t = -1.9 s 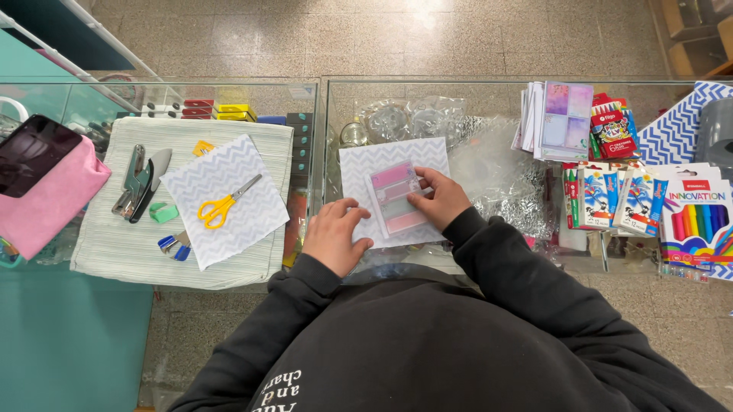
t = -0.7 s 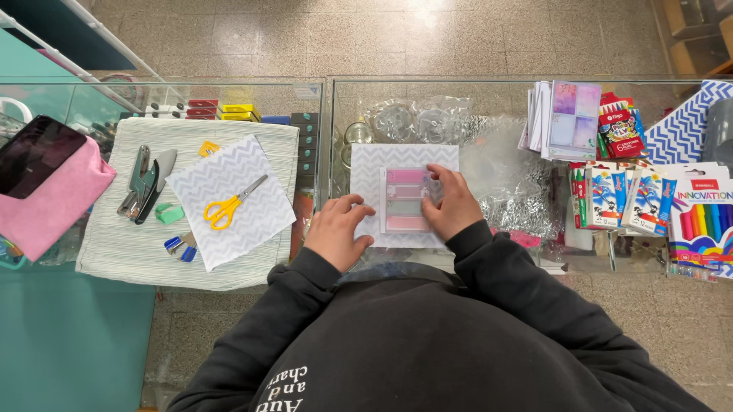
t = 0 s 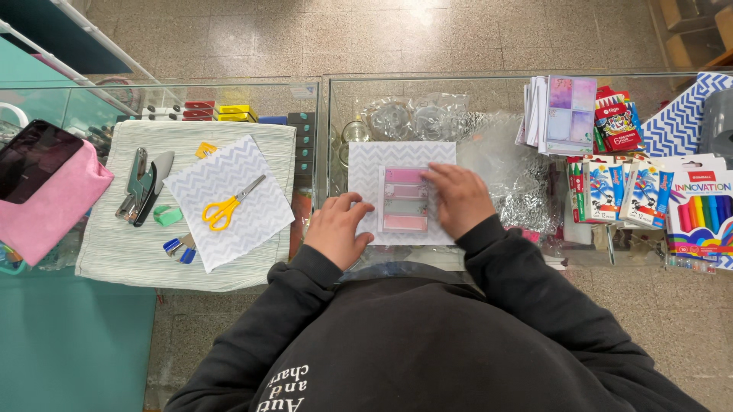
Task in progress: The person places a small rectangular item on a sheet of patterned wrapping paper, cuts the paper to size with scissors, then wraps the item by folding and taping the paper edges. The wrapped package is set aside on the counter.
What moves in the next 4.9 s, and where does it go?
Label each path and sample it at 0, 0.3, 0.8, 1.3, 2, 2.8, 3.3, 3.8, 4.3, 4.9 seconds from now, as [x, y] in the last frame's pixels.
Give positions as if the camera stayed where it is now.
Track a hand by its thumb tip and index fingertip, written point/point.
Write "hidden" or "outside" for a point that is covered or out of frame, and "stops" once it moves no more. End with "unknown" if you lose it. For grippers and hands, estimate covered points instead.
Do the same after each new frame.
pack of pastel sticky notes: [404, 200] [393, 195] [388, 192] [390, 193] [401, 190] [370, 186] stops
blue chevron wrapping paper sheet: [402, 192] [397, 190] [385, 194] [382, 193] [383, 194] [385, 200] [379, 201] [382, 202] [381, 203] [380, 195]
small blue and white crayon box: [604, 190] [604, 190] [604, 190] [604, 190] [554, 181] [378, 195] [387, 190] [368, 199] stops
left hand: [369, 237]/[369, 212] [348, 214]/[353, 195] [372, 220]/[368, 190] [371, 224]/[369, 192] [375, 214]/[376, 192] [381, 186]/[373, 168] [395, 207]/[385, 177] [379, 272]/[374, 253] [368, 268]/[362, 263] [357, 255]/[360, 252]
right hand: [438, 195]/[421, 178] [457, 207]/[437, 188] [424, 230]/[423, 212] [544, 187]/[546, 170] [532, 191]/[555, 160] [415, 244]/[405, 230] [410, 241]/[402, 236] [442, 235]/[430, 228] [434, 234]/[430, 230] [426, 225]/[430, 222]

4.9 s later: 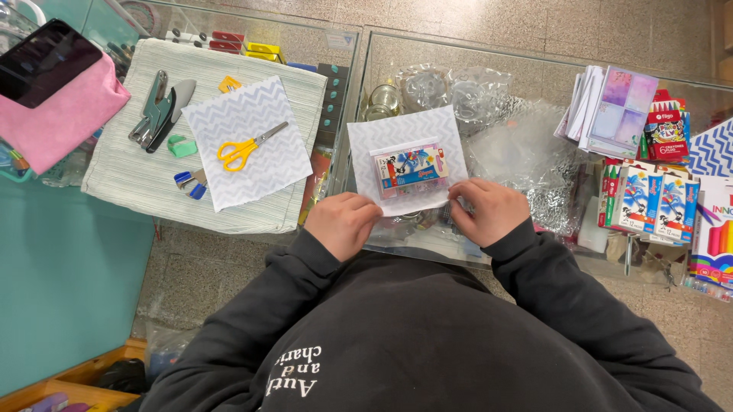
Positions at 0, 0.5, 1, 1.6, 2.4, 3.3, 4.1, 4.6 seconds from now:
left hand: [375, 220]/[378, 217] [373, 189]/[368, 189] [367, 164]/[364, 171] [371, 160]/[367, 156] [388, 127]/[381, 116] [390, 150]/[395, 152] [390, 173]/[391, 173] [393, 181]/[395, 168]
right hand: [451, 201]/[456, 199] [440, 187]/[443, 182] [423, 164]/[433, 159] [421, 173]/[410, 167] [419, 178]/[410, 164] [415, 179]/[409, 165] [413, 178]/[408, 166] [415, 176]/[416, 151]

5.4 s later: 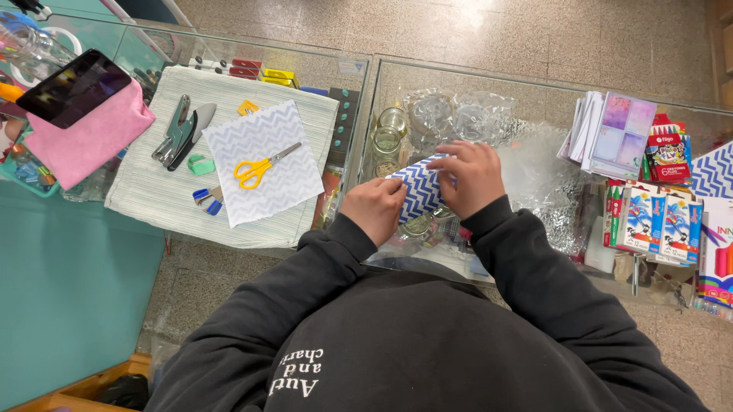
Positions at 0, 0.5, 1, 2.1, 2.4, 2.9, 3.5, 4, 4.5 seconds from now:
blue chevron wrapping paper sheet: [417, 187] [413, 183] [407, 194] [406, 198] [406, 199] [406, 198] [407, 200] [412, 196] [422, 195]
left hand: [400, 201]/[404, 188] [397, 198]/[403, 190] [370, 193]/[374, 188] [374, 203]/[360, 192] [372, 204]/[361, 192] [371, 203]/[368, 192] [372, 207]/[374, 195] [405, 202]/[407, 192] [408, 206]/[402, 200]
right hand: [441, 173]/[431, 168] [414, 192]/[411, 184] [415, 192]/[413, 186] [416, 197]/[413, 191] [415, 197]/[413, 191] [414, 197]/[412, 191] [413, 195]/[413, 193] [416, 194]/[417, 192] [459, 170]/[465, 150]

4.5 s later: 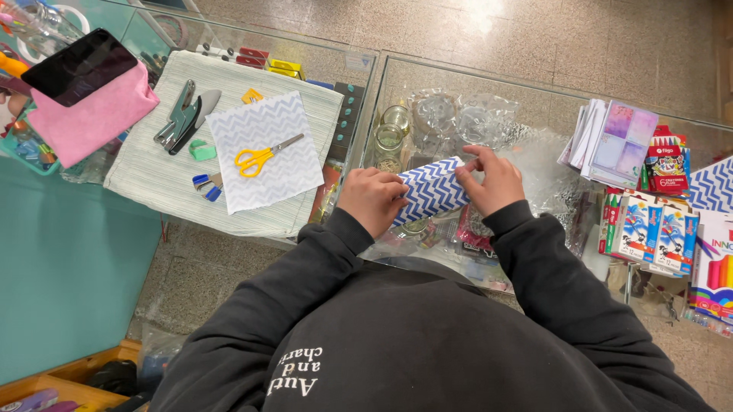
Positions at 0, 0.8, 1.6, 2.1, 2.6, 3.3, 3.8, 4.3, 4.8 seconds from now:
left hand: [407, 202]/[401, 196] [404, 201]/[401, 190] [416, 216]/[411, 197] [418, 215]/[411, 196] [412, 199]/[410, 181] [413, 209]/[408, 190] [411, 211]/[409, 192] [407, 211]/[406, 191] [309, 185]/[307, 182]
right hand: [459, 169]/[466, 150] [451, 180]/[450, 174] [440, 178]/[440, 179] [426, 189]/[426, 181] [426, 189]/[425, 183] [425, 186]/[425, 182] [425, 208]/[414, 190] [413, 225]/[413, 185] [411, 217]/[409, 183]

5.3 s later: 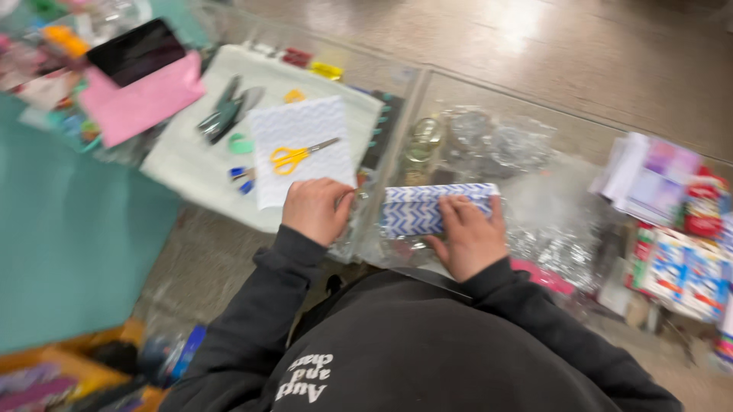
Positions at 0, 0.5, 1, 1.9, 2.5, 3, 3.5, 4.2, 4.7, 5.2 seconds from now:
blue chevron wrapping paper sheet: [439, 208] [485, 209] [492, 210] [503, 210] [509, 210] [500, 211] [490, 216] [452, 205] [482, 219] [482, 218]
gray tape dispenser: hidden outside outside outside outside outside [499, 114] [427, 96] [438, 112] [438, 112]
left hand: [350, 198]/[350, 192] [455, 234]/[469, 221] [460, 243]/[468, 235] [484, 228]/[493, 209] [493, 224]/[497, 207] [487, 228]/[492, 205] [483, 242]/[483, 206] [459, 238]/[468, 219] [458, 240]/[476, 213] [456, 231]/[471, 209]
right hand: [425, 235]/[442, 196] [479, 229]/[489, 205] [480, 242]/[497, 205] [507, 241]/[524, 206] outside outside [499, 144]/[526, 84] [421, 122]/[450, 76] [486, 242]/[482, 214] [475, 245]/[482, 216]

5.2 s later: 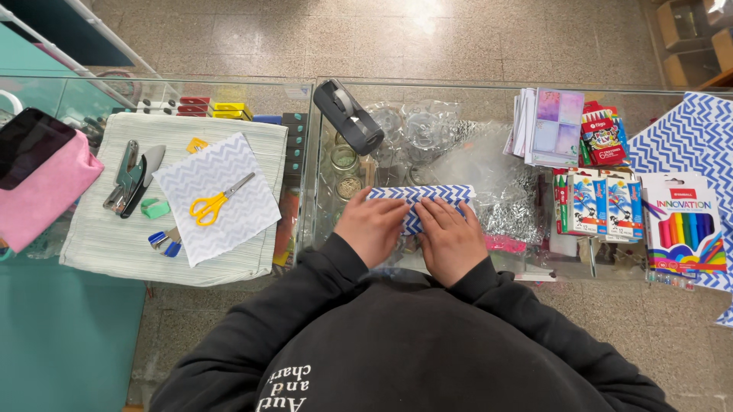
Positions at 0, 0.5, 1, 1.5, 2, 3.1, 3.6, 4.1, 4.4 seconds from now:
left hand: [400, 227]/[407, 201] [352, 162]/[350, 159] [370, 182]/[358, 198] [401, 205]/[400, 199] [401, 197]/[396, 200] [393, 198]/[389, 207] [396, 204]/[390, 210] [393, 207]/[391, 207] [388, 210]/[393, 205]
right hand: [420, 234]/[418, 206] [429, 227]/[417, 206] [429, 227]/[417, 207] [429, 225]/[418, 206] [437, 225]/[421, 205] [427, 242]/[421, 210] [419, 248]/[420, 211] [415, 249]/[418, 210] [418, 243]/[417, 210]

